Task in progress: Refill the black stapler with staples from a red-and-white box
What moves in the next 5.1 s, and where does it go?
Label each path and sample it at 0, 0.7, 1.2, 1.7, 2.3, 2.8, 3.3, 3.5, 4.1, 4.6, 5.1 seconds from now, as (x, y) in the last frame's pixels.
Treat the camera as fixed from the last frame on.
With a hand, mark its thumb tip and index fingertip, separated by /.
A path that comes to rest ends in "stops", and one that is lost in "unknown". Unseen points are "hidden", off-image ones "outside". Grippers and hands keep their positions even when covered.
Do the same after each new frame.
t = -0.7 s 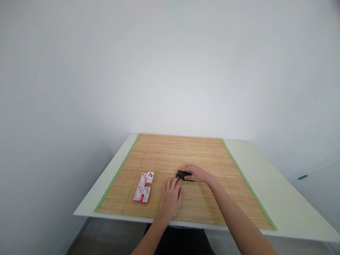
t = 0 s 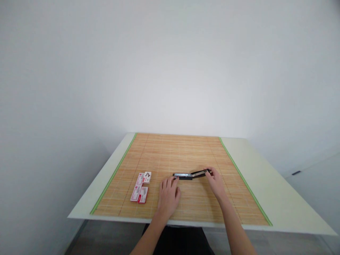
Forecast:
red-and-white staple box: (142, 195) (151, 194) (192, 196) (189, 195) (183, 194) (190, 194) (193, 194) (190, 195) stops
left hand: (178, 188)/(181, 178) (153, 199)/(156, 190) (191, 200)/(195, 186) (181, 200)/(181, 192) (178, 200)/(180, 192) (179, 200)/(179, 191) (184, 200)/(185, 191) (188, 202)/(190, 190) (150, 188)/(150, 182) (157, 193)/(159, 186) (182, 183)/(181, 177)
right hand: (206, 171)/(204, 169) (195, 199)/(193, 198) (202, 196)/(197, 202) (196, 201)/(194, 192) (184, 195)/(183, 196) (199, 193)/(199, 194) (200, 201)/(197, 193) (195, 200)/(192, 194) (194, 201)/(191, 189) (192, 196)/(191, 190) (191, 190)/(190, 187)

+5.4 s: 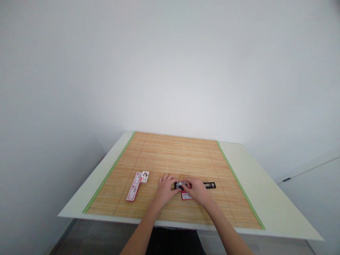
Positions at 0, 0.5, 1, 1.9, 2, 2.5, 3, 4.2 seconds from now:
black stapler: (193, 186) (193, 186) (193, 186) (183, 184) (185, 183) (198, 184) (191, 190) (186, 191)
red-and-white staple box: (187, 196) (187, 196) (187, 196) (187, 196) (187, 196) (187, 198) (175, 194) (179, 198)
left hand: (182, 189)/(181, 183) (182, 189)/(181, 182) (182, 189)/(181, 183) (182, 190)/(180, 183) (181, 188)/(180, 180) (189, 205)/(192, 191) (177, 204)/(177, 187) (141, 183)/(140, 172)
right hand: (183, 185)/(182, 183) (188, 185)/(187, 183) (197, 185)/(196, 181) (184, 188)/(181, 182) (189, 186)/(186, 181) (197, 186)/(198, 185) (190, 192)/(191, 190) (189, 192)/(186, 190)

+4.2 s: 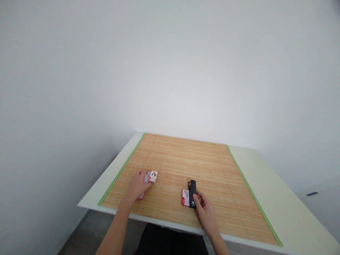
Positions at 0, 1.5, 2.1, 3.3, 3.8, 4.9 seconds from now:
black stapler: (193, 193) (193, 194) (193, 193) (193, 193) (193, 193) (226, 193)
red-and-white staple box: (147, 178) (187, 198) (187, 198) (187, 198) (187, 198) (221, 199)
red-and-white staple box: (141, 195) (141, 195) (168, 189) (186, 195) (186, 195) (222, 196)
small white box with black picture: (153, 176) (153, 176) (153, 176) (167, 176) (188, 182) (217, 183)
left hand: (149, 182)/(148, 172) (168, 199)/(168, 182) (170, 199)/(169, 183) (167, 173)/(165, 171) (188, 180)/(187, 179) (220, 194)/(224, 192)
right hand: (196, 195)/(194, 193) (196, 196)/(194, 192) (195, 196)/(194, 192) (191, 211)/(197, 194) (190, 208)/(197, 193) (226, 209)/(227, 193)

